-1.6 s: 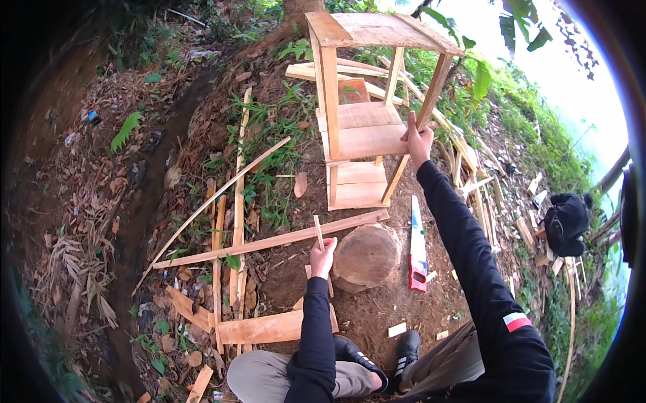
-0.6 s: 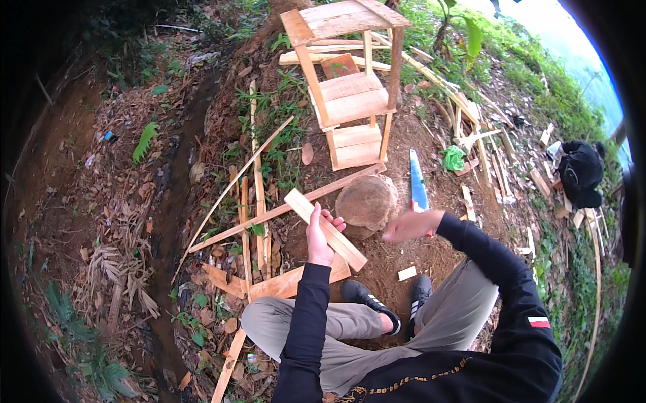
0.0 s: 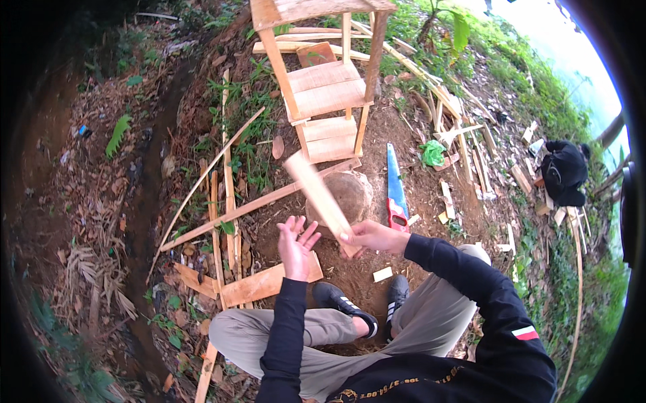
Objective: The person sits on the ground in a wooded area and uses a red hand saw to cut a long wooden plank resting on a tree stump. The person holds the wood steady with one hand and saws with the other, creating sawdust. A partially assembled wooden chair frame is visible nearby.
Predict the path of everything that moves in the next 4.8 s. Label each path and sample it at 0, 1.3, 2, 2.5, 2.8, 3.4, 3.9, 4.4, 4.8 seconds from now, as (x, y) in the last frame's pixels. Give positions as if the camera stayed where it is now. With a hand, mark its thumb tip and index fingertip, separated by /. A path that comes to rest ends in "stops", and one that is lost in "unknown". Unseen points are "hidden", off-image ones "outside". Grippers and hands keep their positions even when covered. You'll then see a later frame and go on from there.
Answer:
short wooden slat: (323, 204) (334, 241) (337, 211) stops
red-handled hand saw: (396, 193) (396, 193) (396, 193) (394, 197) (395, 194) (414, 190) (465, 187) (446, 199) (434, 195)
left hand: (279, 224)/(295, 216) (340, 251)/(340, 231) (350, 210)/(343, 199) (298, 223)/(294, 224) (299, 217)/(296, 216) (367, 215)/(363, 203) (370, 211)/(366, 209) (432, 232)/(445, 237) (430, 239)/(442, 244)
right hand: (343, 236)/(342, 249) (360, 235)/(373, 230) (404, 186)/(418, 179) (396, 238)/(402, 227) (393, 235)/(398, 221) (418, 203)/(419, 208) (481, 208)/(481, 209) (434, 239)/(452, 232) (431, 242)/(445, 227)

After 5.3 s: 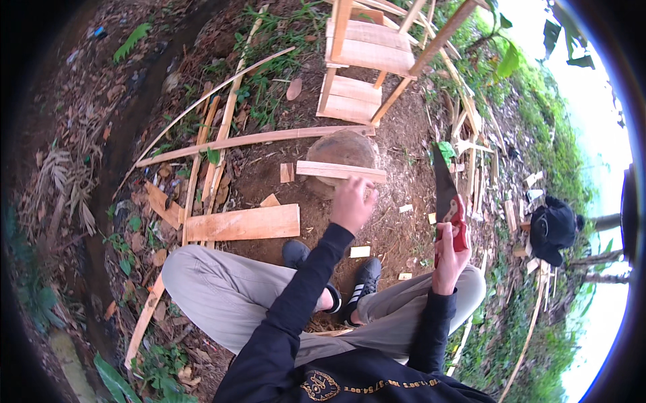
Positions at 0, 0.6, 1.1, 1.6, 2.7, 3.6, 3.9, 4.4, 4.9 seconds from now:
short wooden slat: (341, 171) (340, 163) (332, 81) (346, 97) stops
left hand: (376, 193)/(368, 188) (348, 171)/(340, 160) (318, 90)/(312, 85) (321, 108)/(323, 94) (320, 95)/(316, 86) (319, 97)/(318, 84) (311, 81)/(311, 81) (316, 99)/(318, 87) (318, 100)/(317, 88)
right hand: (453, 225)/(447, 233) (471, 232)/(451, 241) (489, 248)/(464, 249) (490, 221)/(463, 230) (488, 221)/(457, 228) (486, 219)/(456, 229) (486, 218)/(455, 230) (488, 219)/(458, 231) (485, 242)/(457, 247)

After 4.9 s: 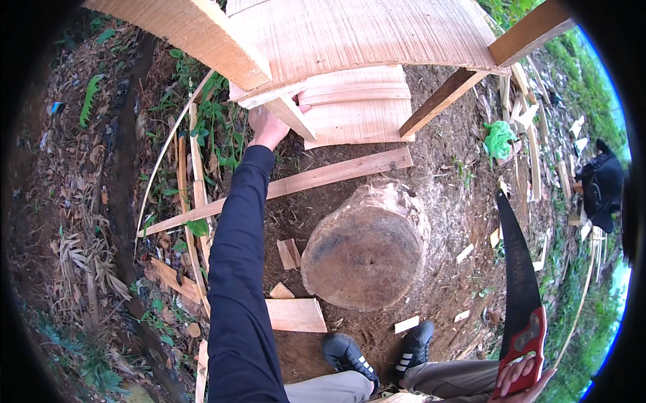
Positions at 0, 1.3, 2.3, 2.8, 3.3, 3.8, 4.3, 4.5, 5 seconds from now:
short wooden slat: (351, 96) (351, 93) (196, 162) (243, 263) (358, 297) (389, 312) (450, 260) stops
red-handled hand saw: (522, 288) (522, 290) (543, 342) (537, 392) hidden (544, 382) (543, 362) (545, 362) (531, 351)
left hand: (305, 108)/(298, 90) (306, 108)/(298, 89) (178, 192)/(162, 181) (262, 294)/(267, 292) (299, 335)/(303, 324) (344, 334)/(346, 331) (393, 297)/(398, 300) (381, 332)/(384, 329) (286, 328)/(299, 331)
right hand: (549, 377)/(519, 373) (559, 369)/(527, 362) (545, 388)/(529, 395) outside unknown

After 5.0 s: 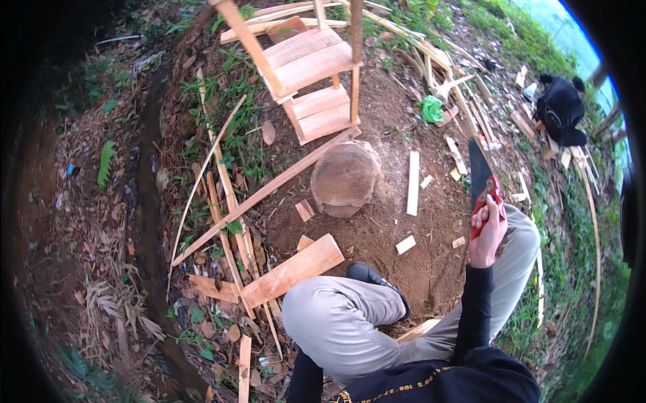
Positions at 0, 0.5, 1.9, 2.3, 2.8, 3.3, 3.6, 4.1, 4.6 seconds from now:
short wooden slat: (413, 182) (413, 182) (413, 182) (413, 182) (413, 182) (412, 180) (436, 175) (505, 135) (396, 160)
red-handled hand saw: (482, 181) (487, 177) (494, 184) (494, 190) (449, 197) (440, 198) (455, 203) (542, 161) (437, 88)
long wooden plank: (259, 193) (259, 193) (259, 193) (259, 193) (266, 194) (271, 186) (309, 177) (324, 194) (312, 197)
wide wooden board: (293, 271) (293, 271) (289, 270) (269, 286) stops
left hand: (315, 280)/(326, 283) outside (288, 292)/(268, 266) (273, 212)/(266, 206) (278, 187)/(267, 183) (266, 182)/(259, 182) (287, 177)/(283, 173) (313, 199)/(302, 190) (307, 215)/(296, 200)
right hand: (492, 198)/(490, 205) (501, 189)/(500, 192) (510, 201)/(511, 213) (506, 210)/(504, 211) (433, 217)/(442, 219) (410, 214)/(424, 214) (434, 212)/(442, 215) (515, 194)/(525, 185) (463, 153)/(454, 129)

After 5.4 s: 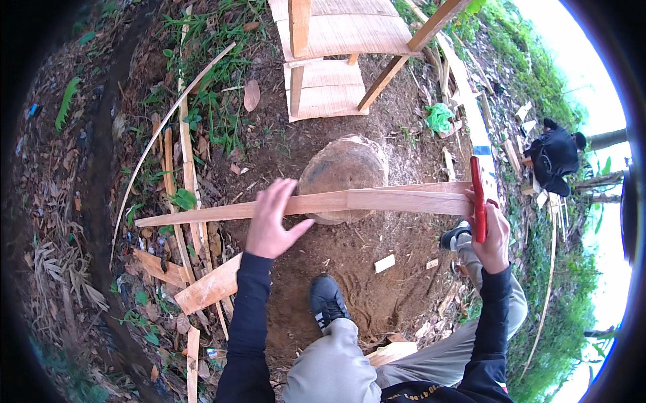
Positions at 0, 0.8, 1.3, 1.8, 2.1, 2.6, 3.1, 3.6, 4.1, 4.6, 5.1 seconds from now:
short wooden slat: (410, 200) (428, 194) (433, 192) (428, 193) (427, 192) (433, 192) (433, 192) (430, 189) (433, 191) (430, 188) (432, 185)
red-handled hand saw: (481, 156) (498, 172) (502, 173) (499, 172) (496, 174) (502, 181) (506, 181) (508, 187) (512, 188) (508, 174) (490, 174)
long wooden plank: (308, 204) (339, 202) (344, 202) (332, 201) (328, 203) (335, 200) (332, 197) (330, 196) (339, 198) (334, 201) (314, 207)
left hand: (308, 221)/(293, 181) (370, 211)/(369, 187) (376, 212)/(375, 187) (372, 213)/(370, 182) (370, 212)/(368, 185) (368, 209)/(366, 184) (362, 208)/(360, 184) (362, 208)/(360, 183) (374, 197)/(371, 173) (402, 188)/(398, 184) (412, 184)/(406, 177)
right hand: (475, 217)/(481, 216) (482, 207)/(492, 216) (480, 200)/(491, 210) (485, 198)/(497, 207) (485, 198)/(497, 206) (490, 207)/(496, 212) (479, 212)/(488, 221) (479, 197)/(488, 204) (482, 192)/(492, 202) (481, 187)/(493, 195) (474, 184)/(484, 186)

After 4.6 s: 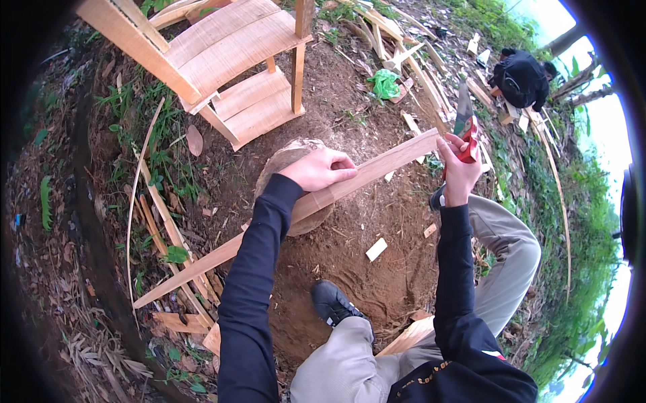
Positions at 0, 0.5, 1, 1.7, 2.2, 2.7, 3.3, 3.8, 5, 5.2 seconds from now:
short wooden slat: (384, 164) (390, 158) (388, 159) (384, 154) (385, 150) (388, 147) (380, 148) stops
red-handled hand saw: (465, 116) (449, 122) (469, 135) (392, 267) (388, 254) (388, 263) (383, 267) (386, 265) (381, 249) (390, 266)
long wooden plank: (295, 213) (283, 223) (287, 224) (281, 219) (284, 216) (284, 213) (279, 210) (274, 213) (283, 210) (280, 211)
left hand: (354, 175)/(351, 172) (367, 166)/(360, 161) (370, 168)/(366, 162) (358, 166)/(358, 155) (358, 165)/(356, 155) (367, 165)/(367, 149) (366, 164)/(363, 153) (359, 163)/(364, 164) stops
right hand: (441, 141)/(457, 144) (436, 139)/(448, 137) (475, 167)/(472, 165) (421, 341)/(430, 334) (407, 326)/(417, 321) (402, 326)/(411, 323) (398, 330)/(405, 328) (401, 321)/(405, 322) (393, 302)/(395, 298) (402, 317)/(405, 313)

